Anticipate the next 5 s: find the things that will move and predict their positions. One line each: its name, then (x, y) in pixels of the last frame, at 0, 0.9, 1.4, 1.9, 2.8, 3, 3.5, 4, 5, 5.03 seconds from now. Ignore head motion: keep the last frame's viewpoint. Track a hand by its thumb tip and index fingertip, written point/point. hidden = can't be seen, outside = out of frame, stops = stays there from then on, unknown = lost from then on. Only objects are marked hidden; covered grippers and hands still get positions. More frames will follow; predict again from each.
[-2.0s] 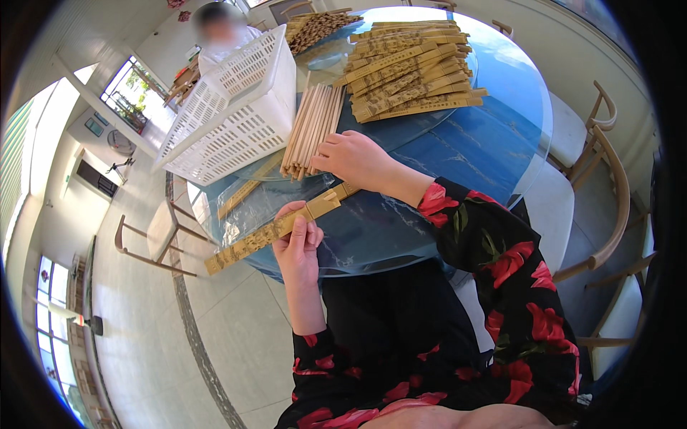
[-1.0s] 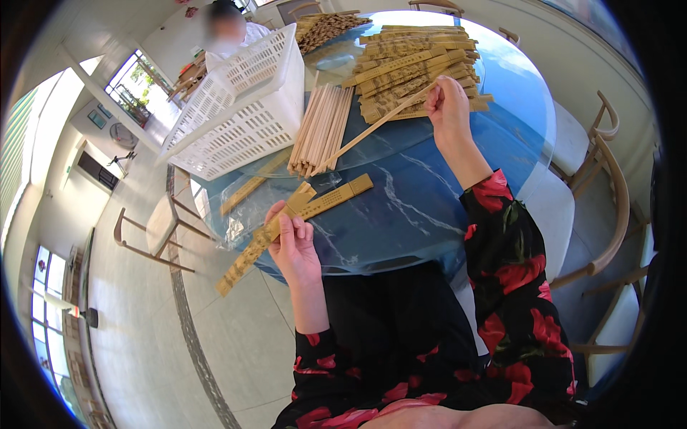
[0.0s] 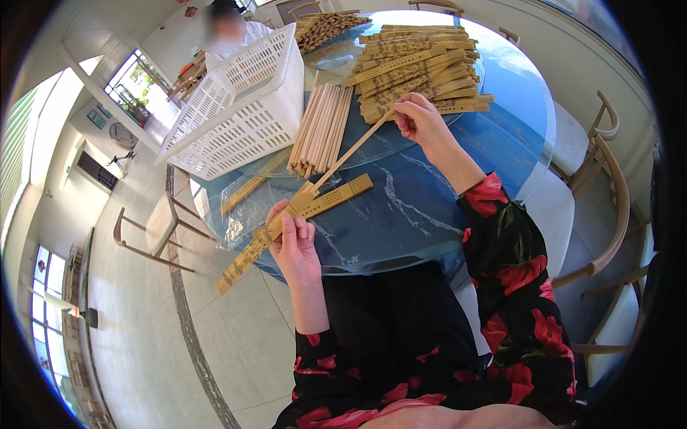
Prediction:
printed tan paper chopstick sleeve: (267, 236) (265, 208) (264, 208) (273, 209) (266, 226) (269, 224) (350, 93) (409, 93) hidden hidden
light wooden chopstick: (354, 148) (337, 205) (343, 204) hidden hidden hidden hidden hidden hidden hidden
left hand: (281, 217)/(281, 202) (300, 210)/(302, 197) (309, 213)/(313, 209) (314, 215)/(321, 207) (319, 212)/(322, 209) (321, 211)/(324, 209) (317, 213)/(324, 215) (320, 212)/(324, 215) (329, 206)/(325, 199) (328, 206)/(323, 196)
right hand: (396, 102)/(397, 107) (352, 208)/(361, 209) (353, 208)/(360, 207) (344, 206)/(321, 199) (340, 201)/(340, 208) (343, 199)/(345, 206) (442, 71)/(434, 71) (476, 65)/(477, 62) (363, 197)/(359, 187) (363, 196)/(360, 187)

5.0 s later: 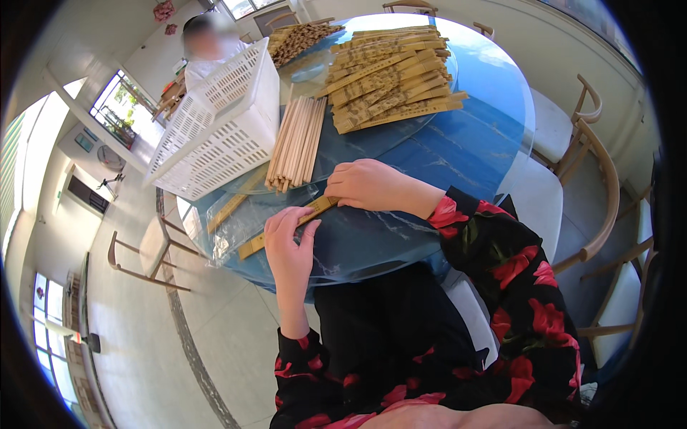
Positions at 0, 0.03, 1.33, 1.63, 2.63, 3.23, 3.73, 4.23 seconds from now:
printed tan paper chopstick sleeve: (298, 219) (299, 219) (282, 229) (270, 224) (285, 229) (287, 235) (289, 236) (275, 239)
left hand: (309, 219)/(304, 212) (308, 219)/(302, 210) (270, 213)/(278, 199) (260, 223)/(268, 194) (326, 223)/(317, 209) (336, 227)/(326, 209) (328, 227)/(321, 214) (319, 224)/(312, 213)
right hand: (342, 207)/(337, 197) (342, 206)/(338, 197) (349, 143)/(345, 134) (324, 215)/(328, 222) (334, 220)/(335, 226) (335, 219)/(339, 226) (333, 217)/(337, 227) (325, 180)/(319, 171)

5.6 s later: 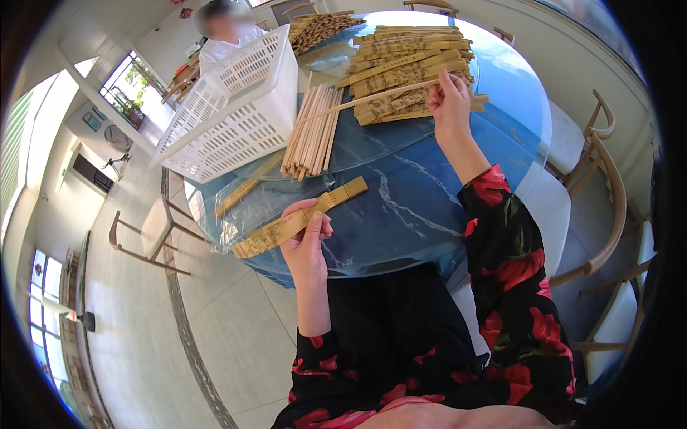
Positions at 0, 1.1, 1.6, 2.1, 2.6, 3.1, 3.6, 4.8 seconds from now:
printed tan paper chopstick sleeve: (282, 231) (281, 229) (279, 231) (281, 236) (272, 243) (265, 237) (266, 240) (270, 247)
light wooden chopstick: (380, 95) (375, 139) (373, 143) (359, 152) (341, 170) (338, 198) (337, 199) hidden
left hand: (316, 212)/(310, 201) (310, 211)/(302, 200) (308, 211)/(302, 200) (306, 210)/(284, 194) (298, 215)/(280, 199) (320, 210)/(303, 191) stops
right hand: (443, 68)/(441, 76) (426, 72)/(429, 84) (421, 78)/(426, 90) (401, 95)/(404, 106) (376, 120)/(381, 133) (356, 181)/(349, 194) (350, 191)/(347, 191) (341, 167)/(331, 157)

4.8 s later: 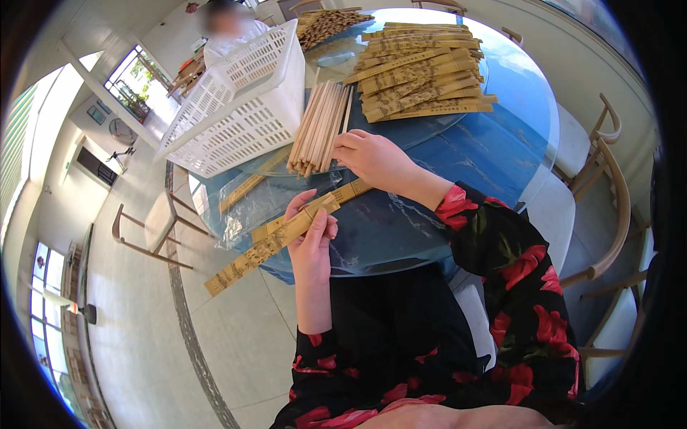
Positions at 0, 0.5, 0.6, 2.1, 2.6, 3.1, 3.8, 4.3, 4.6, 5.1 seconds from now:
printed tan paper chopstick sleeve: (273, 245) (268, 249) (268, 248) (266, 253) (251, 232) (283, 212) (282, 212) (306, 194) (327, 185) (336, 169)
light wooden chopstick: (347, 118) (379, 109) (369, 115) (352, 168) (342, 204) (354, 175) (356, 164) (381, 135) hidden hidden
left hand: (321, 211)/(310, 192) (310, 210)/(302, 195) (309, 210)/(301, 196) (312, 210)/(305, 199) (326, 210)/(321, 199) (255, 223)/(258, 201) (242, 234)/(245, 215) (236, 227)/(244, 213) (258, 218)/(268, 206) (261, 217)/(273, 208)
right hand: (345, 165)/(336, 155) (450, 64)/(444, 68) (436, 71)/(434, 79) (383, 120)/(383, 132) (368, 195)/(371, 209) (374, 160)/(376, 171) (369, 141)/(371, 154) (401, 97)/(396, 115) (373, 121)/(359, 126) (391, 107)/(356, 119)

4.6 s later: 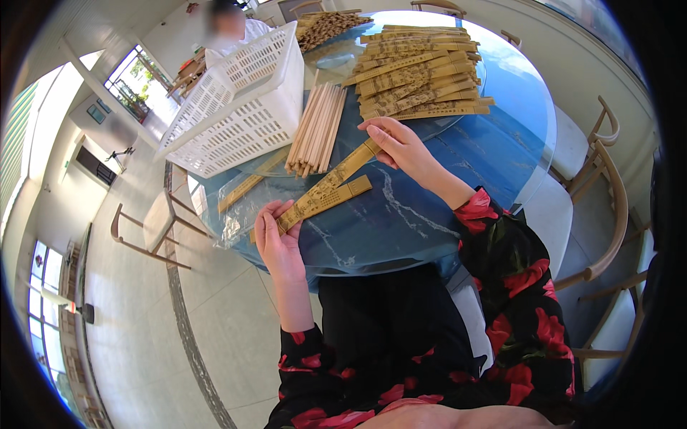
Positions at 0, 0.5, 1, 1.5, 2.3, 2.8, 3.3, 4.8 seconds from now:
printed tan paper chopstick sleeve: (325, 186) (335, 170) (330, 177) (344, 169) (395, 68) hidden hidden hidden
printed tan paper chopstick sleeve: (331, 198) (331, 198) (331, 198) (331, 198) (331, 198) (331, 198) (330, 203) (310, 149)
left hand: (256, 218)/(267, 206) (260, 217)/(271, 208) (257, 219)/(270, 212) (280, 211)/(290, 202) (298, 203)/(305, 197) (296, 212)/(303, 207) (306, 203)/(310, 200) (313, 203)/(304, 193)
right hand: (372, 123)/(358, 127) (390, 109)/(355, 121) (384, 121)/(369, 136) (360, 139)/(360, 158) (434, 47)/(428, 47) (348, 164)/(345, 160) (350, 194)/(344, 187) (377, 116)/(360, 117)

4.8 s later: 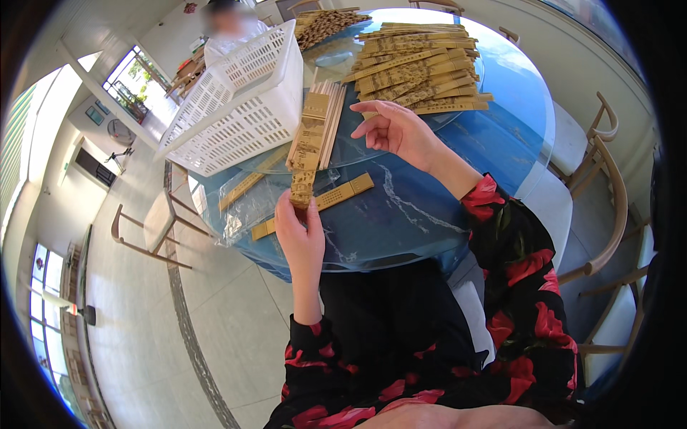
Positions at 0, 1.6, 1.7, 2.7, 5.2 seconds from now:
printed tan paper chopstick sleeve: (308, 148) (295, 213) (295, 213) (289, 222) (275, 231)
left hand: (311, 203)/(302, 193) (331, 213)/(329, 203) (333, 214)/(329, 201) (332, 214)/(328, 203) (305, 211)/(296, 200)
right hand: (373, 115)/(355, 115) (339, 208)/(340, 209) (339, 208)/(339, 210) (337, 209)/(339, 218) (406, 87)/(409, 91)

